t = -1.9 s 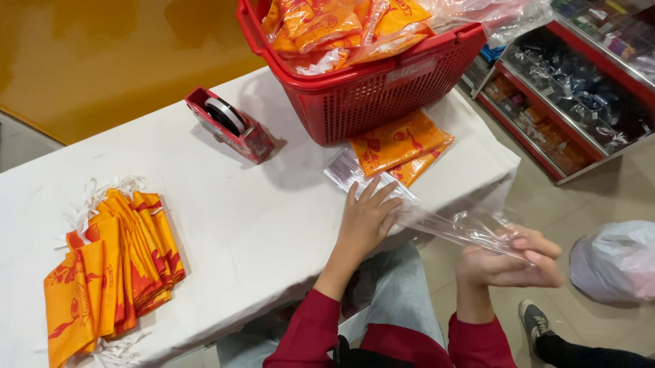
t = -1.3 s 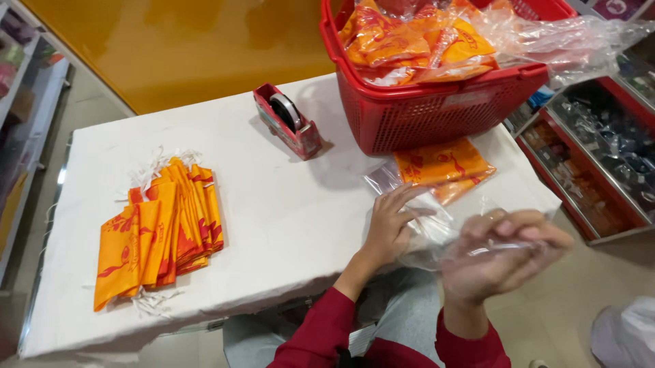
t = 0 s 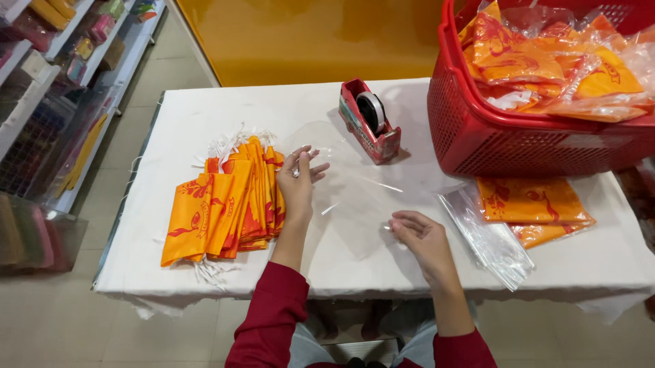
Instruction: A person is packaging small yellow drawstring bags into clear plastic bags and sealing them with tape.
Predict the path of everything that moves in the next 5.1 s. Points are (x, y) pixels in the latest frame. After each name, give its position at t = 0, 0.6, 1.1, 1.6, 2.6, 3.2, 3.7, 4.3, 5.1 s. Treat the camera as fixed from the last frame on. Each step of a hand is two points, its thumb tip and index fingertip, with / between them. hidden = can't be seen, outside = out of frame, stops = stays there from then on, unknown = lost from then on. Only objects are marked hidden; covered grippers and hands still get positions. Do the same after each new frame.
clear plastic bag: (358, 202) (349, 175) (347, 174) (354, 176) (347, 168) (347, 174) (353, 171) (356, 168) (352, 181)
left hand: (303, 153)/(308, 146) (373, 194)/(369, 183) (386, 203)/(374, 195) (353, 180)/(340, 162) (341, 180)/(355, 173) (336, 178)/(347, 172) (339, 187)/(339, 188) (345, 191)/(342, 183) (349, 191)/(349, 179)
right hand: (392, 226)/(395, 214) (372, 180)/(374, 170) (369, 183)/(373, 189) (374, 188)/(382, 178) (362, 209)/(355, 194) (368, 203)/(360, 193) (368, 208)/(357, 191) (363, 201)/(377, 161) (382, 192)/(372, 186)

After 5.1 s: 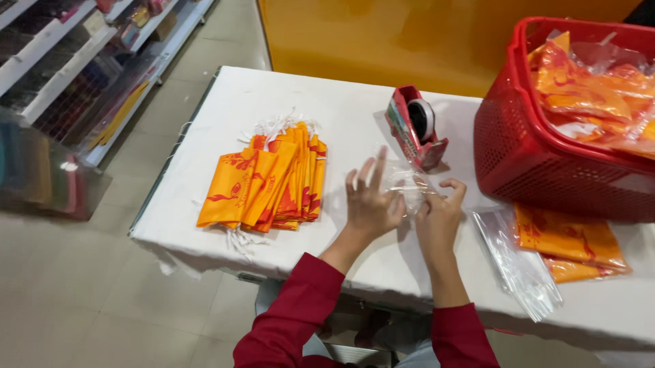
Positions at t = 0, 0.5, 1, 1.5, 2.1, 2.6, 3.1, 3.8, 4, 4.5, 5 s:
clear plastic bag: (403, 187) (404, 183) (398, 187) (117, 245) (153, 181) (157, 184) (173, 182) (393, 156) (396, 155) (398, 163) (407, 162)
yellow drawstring bag with red print: (228, 188) (228, 188) (228, 188) (228, 188) (231, 190) (244, 179) (341, 183) (424, 200) (429, 201) (428, 207) (438, 212)
left hand: (400, 195)/(402, 184) (388, 185)/(392, 178) (384, 197)/(390, 185) (145, 266)/(106, 259) (193, 209)/(154, 192) (180, 206)/(149, 192) (193, 204)/(160, 189) (399, 169)/(379, 156) (412, 180)/(377, 147) (417, 190)/(384, 153) (408, 176)/(391, 153)
right hand: (428, 204)/(420, 196) (428, 201)/(411, 193) (266, 186)/(255, 173) (282, 197)/(274, 189) (236, 199)/(258, 201) (251, 187)/(262, 192) (356, 185)/(353, 179) (433, 211)/(437, 187) (440, 213)/(444, 188) (442, 204)/(439, 191) (444, 204)/(442, 196)

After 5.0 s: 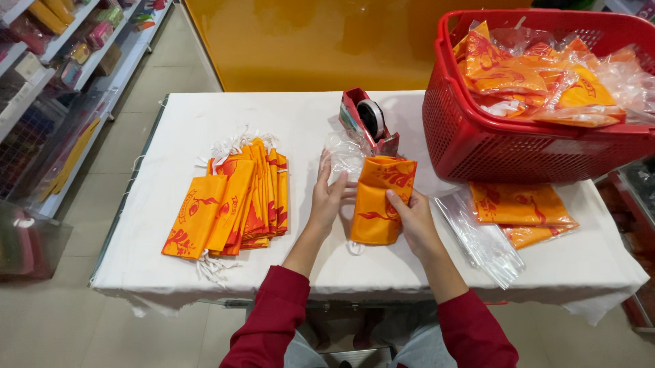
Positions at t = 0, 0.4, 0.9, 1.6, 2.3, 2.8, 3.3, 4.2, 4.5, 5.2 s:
clear plastic bag: (345, 158) (354, 168) (343, 173) (358, 173) (358, 168) (351, 165) (361, 171) (374, 180) (384, 173) (375, 179)
yellow drawstring bag with red print: (382, 200) (382, 229) (377, 219) (382, 222) (387, 219) (384, 228) (390, 211) (397, 212) (389, 212) (387, 214)
left hand: (346, 172)/(329, 153) (344, 182)/(346, 161) (361, 198)/(366, 174) (367, 211)/(367, 174) (362, 191)/(370, 174) (352, 188)/(366, 179) (357, 201)/(377, 188) (381, 217)/(398, 206) (359, 191)/(339, 177) (377, 208)/(353, 178)
right hand: (385, 191)/(384, 184) (374, 224)/(368, 211) (370, 211)/(376, 185) (374, 216)/(375, 190) (385, 190)/(382, 185) (374, 199)/(366, 196) (393, 184)/(385, 177) (395, 187)/(403, 169) (397, 186)/(405, 171) (395, 190)/(390, 186)

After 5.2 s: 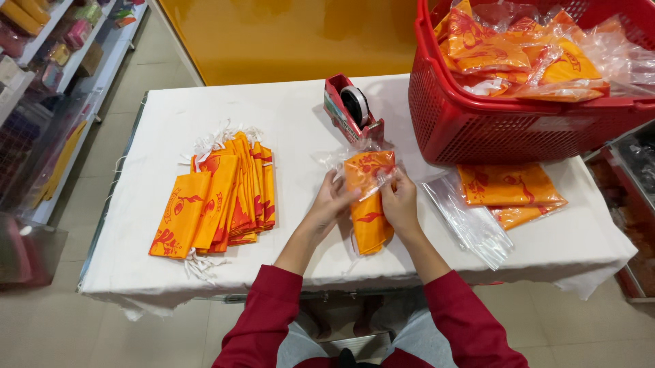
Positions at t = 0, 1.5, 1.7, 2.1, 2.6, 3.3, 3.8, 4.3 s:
clear plastic bag: (358, 167) (340, 166) (312, 159) (336, 166) (331, 166) (350, 173) (352, 176) (337, 171)
yellow drawstring bag with red print: (370, 201) (352, 196) (332, 179) (346, 175) (344, 177) (355, 177) (354, 176) (336, 171)
left hand: (361, 195)/(338, 167) (356, 188)/(344, 169) (327, 170)/(311, 161) (360, 183)/(341, 163) (350, 179)/(336, 166) (363, 194)/(345, 174) (361, 191)/(358, 178) (330, 166)/(321, 168)
right hand: (379, 176)/(374, 173) (361, 187)/(357, 179) (359, 191)/(358, 175) (359, 189)/(361, 177) (359, 191)/(360, 189) (369, 183)/(366, 181) (364, 176)/(362, 173) (376, 176)/(367, 172)

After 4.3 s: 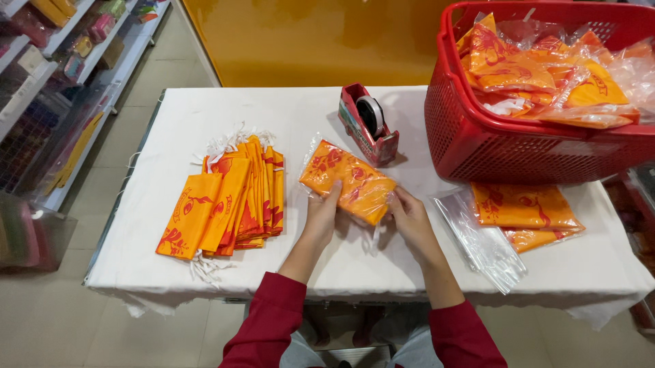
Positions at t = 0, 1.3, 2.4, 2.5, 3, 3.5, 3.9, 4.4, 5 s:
clear plastic bag: (349, 182) (343, 170) (351, 176) (351, 174) (354, 180) (353, 182) (361, 186) (392, 199) (389, 218)
yellow drawstring bag with red print: (348, 182) (324, 169) (337, 172) (336, 171) (344, 179) (341, 179) (343, 181) (372, 197) (373, 218)
left hand: (342, 177)/(332, 177) (308, 171)/(304, 169) (367, 195)/(365, 193) (364, 192)/(365, 189) (393, 219)/(389, 193) (383, 216)/(388, 188) (390, 233)/(393, 187) (354, 202)/(360, 196) (339, 196)/(341, 194)
right hand: (389, 190)/(379, 185) (413, 177)/(403, 168) (376, 194)/(384, 187) (379, 191)/(387, 187) (379, 185)/(383, 183) (394, 192)/(386, 179) (389, 212)/(391, 210) (435, 216)/(441, 215) (478, 209)/(492, 202)

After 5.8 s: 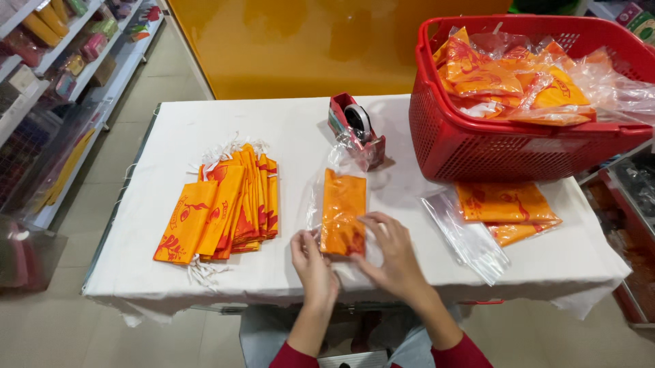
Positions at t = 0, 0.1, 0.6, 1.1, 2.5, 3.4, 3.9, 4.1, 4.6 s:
clear plastic bag: (341, 202) (342, 209) (351, 243) (354, 224) (355, 227) (350, 227) (347, 215) (364, 193) (391, 226)
yellow drawstring bag with red print: (344, 214) (347, 221) (357, 240) (368, 220) (368, 225) (368, 225) (356, 215) (370, 197) (391, 245)
left hand: (306, 234)/(310, 230) (317, 249)/(321, 247) (318, 261)/(335, 231) (339, 251)/(333, 209) (315, 220)/(312, 199) (306, 212)/(289, 214) (304, 182)/(304, 175) (331, 157)/(344, 146) (355, 196)/(359, 168)
right hand: (352, 256)/(357, 217) (337, 267)/(341, 229) (397, 266)/(363, 264) (346, 231)/(344, 201) (391, 222)/(398, 199) (390, 221)/(398, 201) (352, 250)/(365, 213) (328, 243)/(362, 214) (412, 181)/(405, 187)

